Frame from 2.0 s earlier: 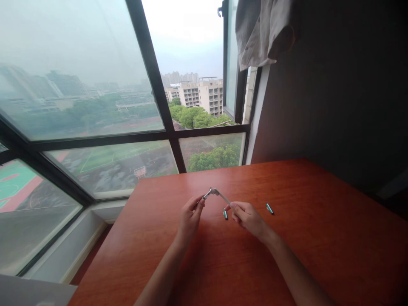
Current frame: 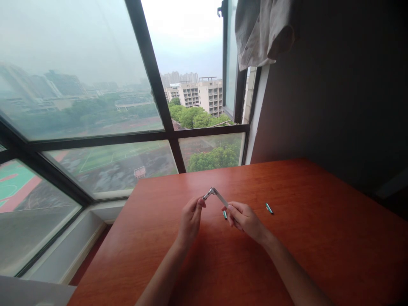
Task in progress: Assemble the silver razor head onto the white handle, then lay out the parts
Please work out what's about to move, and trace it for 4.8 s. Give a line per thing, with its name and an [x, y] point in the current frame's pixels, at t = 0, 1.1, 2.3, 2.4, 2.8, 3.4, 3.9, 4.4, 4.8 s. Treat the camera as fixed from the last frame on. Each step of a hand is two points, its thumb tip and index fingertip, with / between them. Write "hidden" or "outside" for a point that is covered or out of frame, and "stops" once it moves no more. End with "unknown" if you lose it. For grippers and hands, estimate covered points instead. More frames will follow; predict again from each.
left hand: [203, 201]/[206, 208] [200, 199]/[204, 206] [206, 202]/[208, 199] stops
right hand: [228, 206]/[222, 212] [228, 206]/[222, 212] [228, 204]/[222, 209] [228, 206]/[222, 210] [229, 204]/[222, 205] [230, 204]/[222, 203] stops

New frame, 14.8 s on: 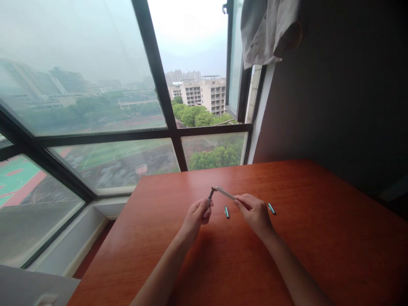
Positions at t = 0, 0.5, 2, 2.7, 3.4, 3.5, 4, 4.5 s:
right hand: [236, 201]/[233, 200] [234, 203]/[230, 204] [238, 199]/[234, 201] [236, 200]/[233, 209] [230, 205]/[223, 206] [229, 206]/[222, 207] [232, 202]/[227, 205] [235, 201]/[232, 207]

